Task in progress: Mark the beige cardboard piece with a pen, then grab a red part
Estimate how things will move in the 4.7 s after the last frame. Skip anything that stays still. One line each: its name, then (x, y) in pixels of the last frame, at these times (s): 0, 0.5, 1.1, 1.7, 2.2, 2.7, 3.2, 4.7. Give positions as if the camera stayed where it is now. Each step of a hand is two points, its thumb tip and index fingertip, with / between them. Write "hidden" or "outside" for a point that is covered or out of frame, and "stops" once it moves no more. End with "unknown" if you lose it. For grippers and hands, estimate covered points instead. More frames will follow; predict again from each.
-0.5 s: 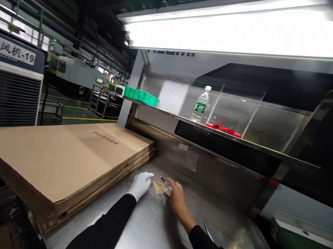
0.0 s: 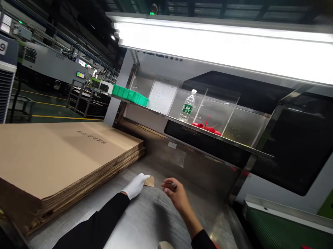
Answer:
small beige cardboard piece: (149, 182) (147, 182) (149, 180) (150, 181) (151, 183) (154, 186) stops
black and clear pen: (169, 183) (155, 182) (154, 182) (158, 181) (163, 179) stops
left hand: (148, 182)/(149, 178) (143, 186)/(142, 183) (147, 181)/(144, 183) (149, 178)/(144, 183) (149, 173)/(144, 180) (149, 201)/(151, 189) (149, 205)/(152, 189) (149, 205)/(152, 189)
right hand: (162, 187)/(163, 182) (149, 182)/(151, 184) (150, 182)/(151, 182) (152, 180)/(153, 179) (157, 177)/(158, 179) (156, 177)/(156, 178) (160, 171)/(156, 173) (153, 175)/(153, 182)

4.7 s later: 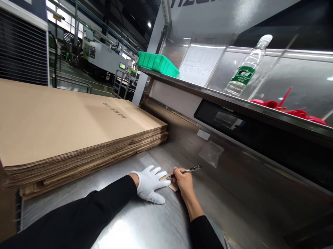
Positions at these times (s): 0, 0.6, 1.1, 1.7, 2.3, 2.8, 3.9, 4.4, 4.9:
small beige cardboard piece: (171, 183) (172, 183) (172, 183) (171, 184) (171, 183) (170, 181) (165, 166) (161, 174) (164, 169)
left hand: (164, 205)/(170, 183) (165, 204)/(170, 182) (165, 205)/(170, 183) (165, 205)/(170, 182) (165, 204)/(170, 183) (165, 195)/(170, 181) (169, 174)/(167, 166) (167, 173)/(163, 173) (163, 167)/(165, 165)
right hand: (173, 165)/(173, 174) (174, 165)/(173, 174) (173, 165)/(172, 174) (173, 165)/(172, 174) (173, 165)/(173, 175) (173, 167)/(172, 167) unknown

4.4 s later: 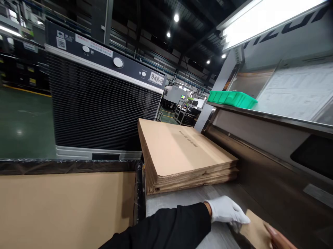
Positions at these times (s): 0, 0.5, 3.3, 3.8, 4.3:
small beige cardboard piece: (256, 230) (257, 224) (303, 229) stops
left hand: (258, 232)/(245, 225) (244, 216)/(245, 215) unknown

